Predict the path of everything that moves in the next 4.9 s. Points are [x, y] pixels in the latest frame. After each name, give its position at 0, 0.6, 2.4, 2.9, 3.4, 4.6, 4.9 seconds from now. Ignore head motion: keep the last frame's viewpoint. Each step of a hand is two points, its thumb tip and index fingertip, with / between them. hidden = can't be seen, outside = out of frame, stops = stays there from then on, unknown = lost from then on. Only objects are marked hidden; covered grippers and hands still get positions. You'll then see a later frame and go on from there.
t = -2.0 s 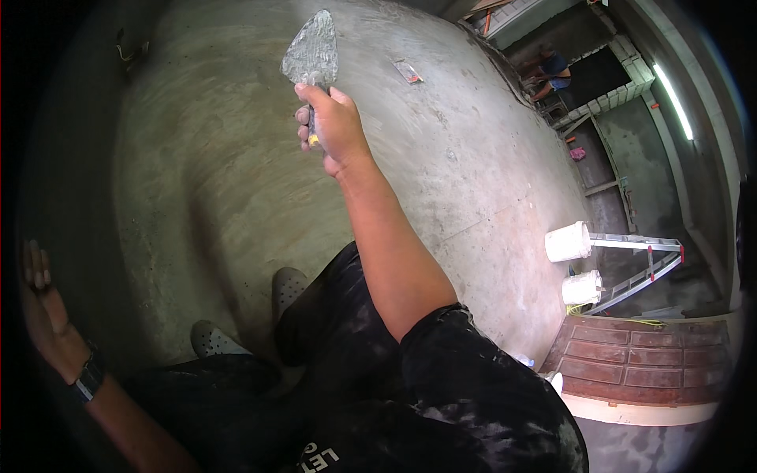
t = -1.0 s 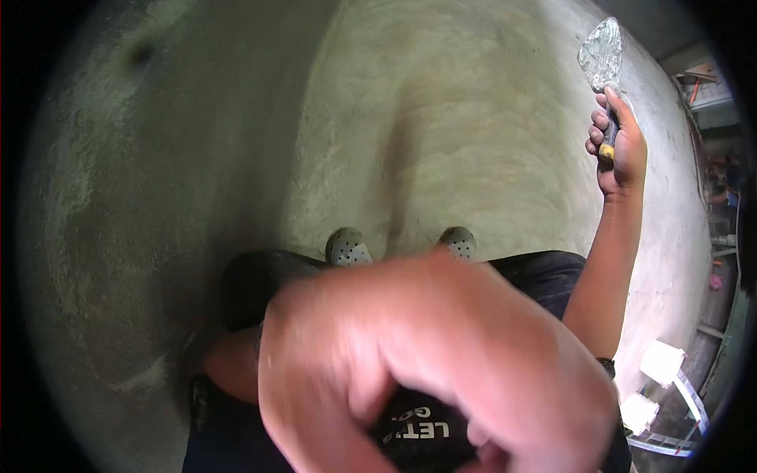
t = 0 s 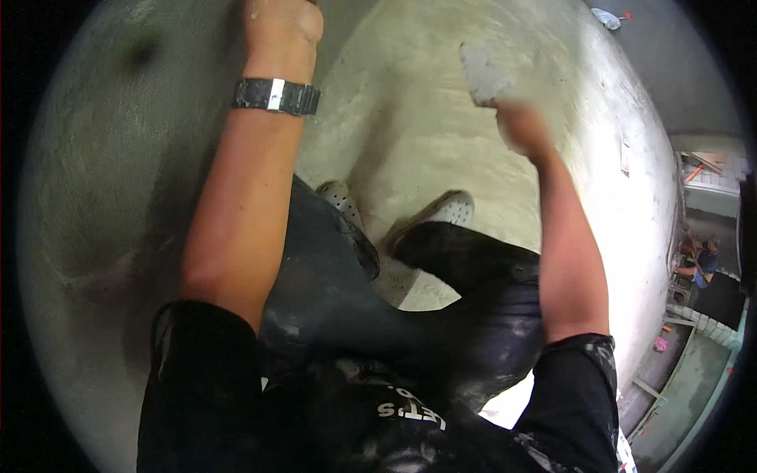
pointed metal trowel: [485, 78] [484, 162] [436, 154] [433, 146] [418, 154] [436, 158] [418, 150]
right hand: [496, 104]/[500, 121] [466, 186]/[469, 183] [420, 188]/[425, 190] [434, 163]/[429, 172] [421, 179]/[428, 180] [423, 195]/[428, 191] [424, 179]/[430, 181]

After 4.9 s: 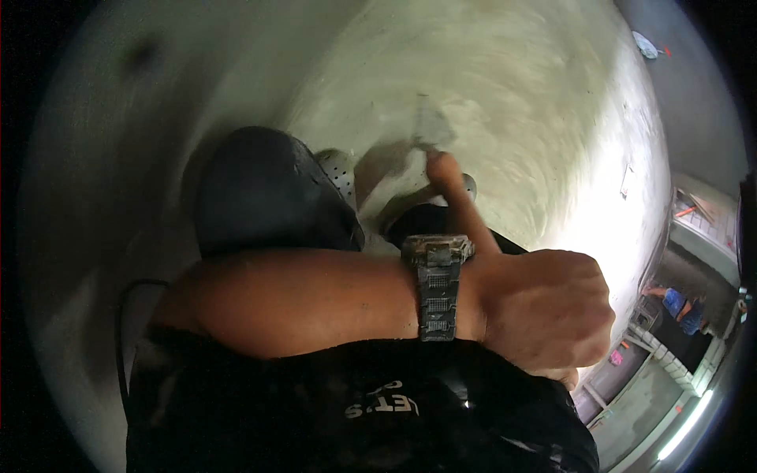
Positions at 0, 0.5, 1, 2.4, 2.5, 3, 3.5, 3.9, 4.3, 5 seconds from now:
pointed metal trowel: [432, 129] [454, 130] [441, 140] [462, 125] [382, 131] [428, 114] [467, 110] [430, 105] [434, 113] [406, 122]
left hand: [581, 386]/[579, 350] [582, 370]/[581, 336] [584, 362]/[581, 323] [578, 344]/[575, 330] [604, 322]/[596, 301] [613, 286]/[605, 289] [625, 281]/[619, 261] [612, 291]/[604, 272] [614, 289]/[605, 266] [618, 274]/[616, 247]
right hand: [432, 161]/[437, 164] [439, 158]/[442, 163] [437, 175]/[439, 180] [456, 158]/[458, 158] [423, 163]/[426, 164] [432, 153]/[436, 154] [447, 141]/[451, 143] [438, 122]/[439, 146] [431, 136]/[437, 146] [423, 144]/[433, 154]

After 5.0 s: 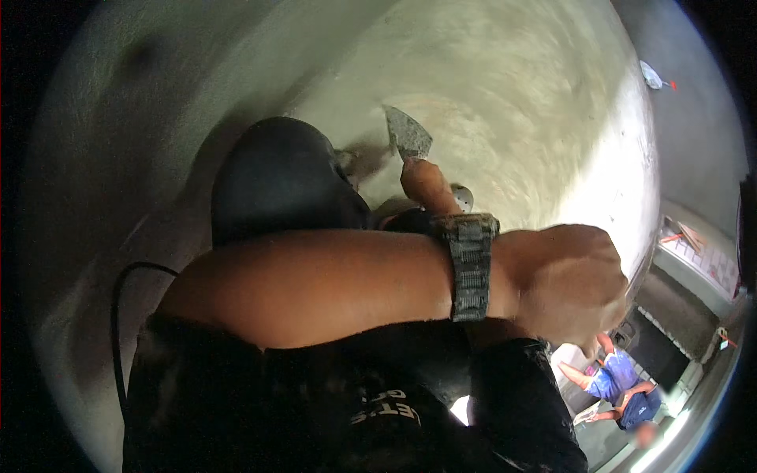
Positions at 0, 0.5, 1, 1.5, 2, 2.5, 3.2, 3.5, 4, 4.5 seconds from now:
pointed metal trowel: [408, 135] [394, 139] [427, 144] [458, 139] [433, 122] [414, 126] [441, 133] [441, 115] [403, 125] [386, 126]
left hand: [594, 341]/[598, 316] [582, 355]/[581, 334] [585, 368]/[578, 347] [574, 384]/[574, 365] [590, 371]/[593, 346] [586, 354]/[583, 333] [594, 345]/[596, 325] [593, 362]/[593, 338] [603, 347]/[601, 323] [589, 332]/[593, 308]
right hand: [422, 160]/[431, 171] [408, 164]/[418, 170] [424, 170]/[427, 163] [450, 165]/[452, 170] [435, 159]/[439, 167] [422, 160]/[431, 158] [416, 158]/[425, 164] [438, 149]/[439, 154] [416, 158]/[427, 165] [418, 161]/[424, 162]

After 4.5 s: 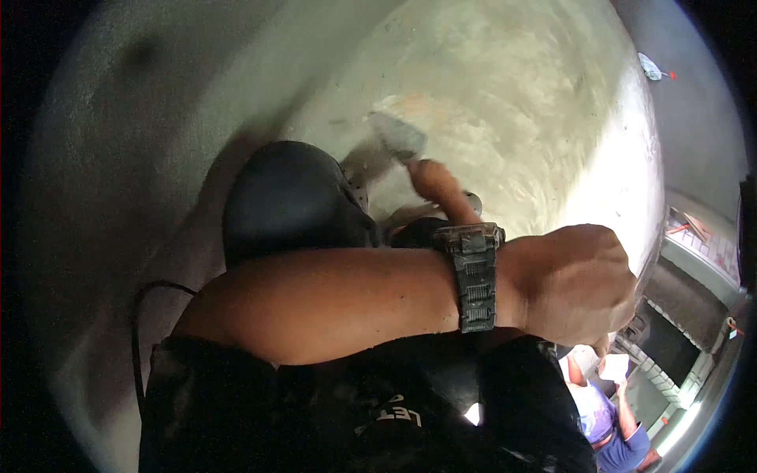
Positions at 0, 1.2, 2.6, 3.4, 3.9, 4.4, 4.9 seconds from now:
pointed metal trowel: [400, 137] [371, 181] [363, 153] [471, 133] [365, 121] [447, 134] [363, 144]
left hand: [602, 332]/[606, 309] [524, 430]/[525, 413] [550, 407]/[556, 387] [561, 414]/[577, 396] [515, 428]/[529, 407] [519, 436]/[538, 419] [517, 441]/[539, 421]
right hand: [432, 172]/[438, 172] [367, 205]/[380, 207] [371, 175]/[388, 189] [461, 164]/[460, 169] [363, 165]/[367, 166] [455, 175]/[454, 178] [380, 172]/[389, 181]

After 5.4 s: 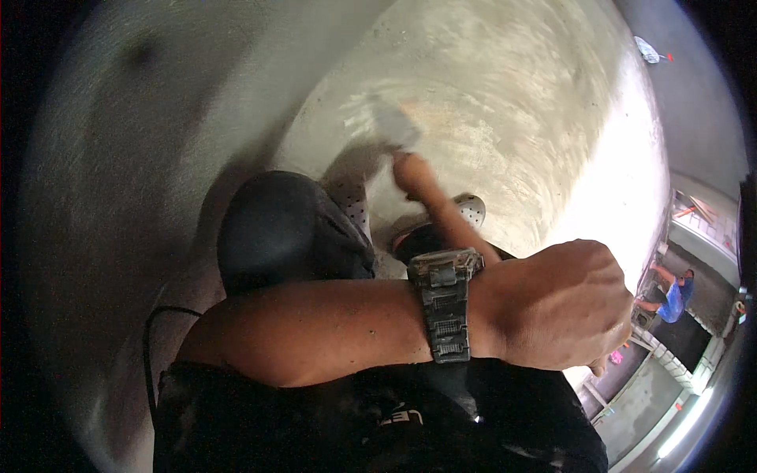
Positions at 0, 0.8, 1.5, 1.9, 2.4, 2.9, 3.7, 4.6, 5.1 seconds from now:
pointed metal trowel: [395, 125] [342, 139] [413, 114] [385, 115] [367, 144] [476, 115] [356, 107] [366, 133] [345, 117]
left hand: [577, 324]/[583, 300] [581, 361]/[576, 312] [598, 329]/[600, 279] [591, 330]/[582, 292] [594, 321]/[588, 295] [608, 324]/[598, 307] [601, 311]/[593, 293] [598, 302]/[600, 283] [590, 324]/[586, 304]
right hand: [386, 176]/[388, 167] [435, 139]/[433, 146] [395, 170]/[401, 160] [396, 154]/[387, 148] [383, 187]/[388, 182] [474, 131]/[470, 144] [357, 138]/[369, 144] [383, 158]/[397, 161] [363, 140]/[376, 141]

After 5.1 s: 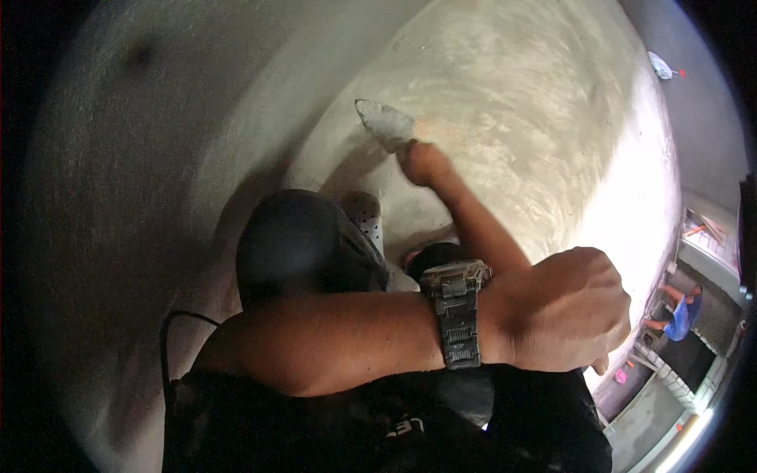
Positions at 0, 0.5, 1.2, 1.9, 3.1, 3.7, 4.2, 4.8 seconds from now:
pointed metal trowel: [387, 127] [423, 116] [374, 147] [467, 143] [443, 124] [422, 110] [460, 90] [475, 105]
left hand: [608, 349]/[606, 331] [598, 373]/[607, 348] [612, 353]/[609, 333] [615, 353]/[611, 326] [619, 349]/[617, 328] [614, 327]/[610, 303] [635, 318]/[634, 283] [627, 295]/[611, 271]
right hand: [402, 151]/[414, 153] [439, 145]/[449, 148] [405, 186]/[413, 183] [454, 190]/[461, 180] [443, 154]/[450, 158] [447, 132]/[454, 143] [482, 111]/[486, 128] [489, 121]/[500, 135]

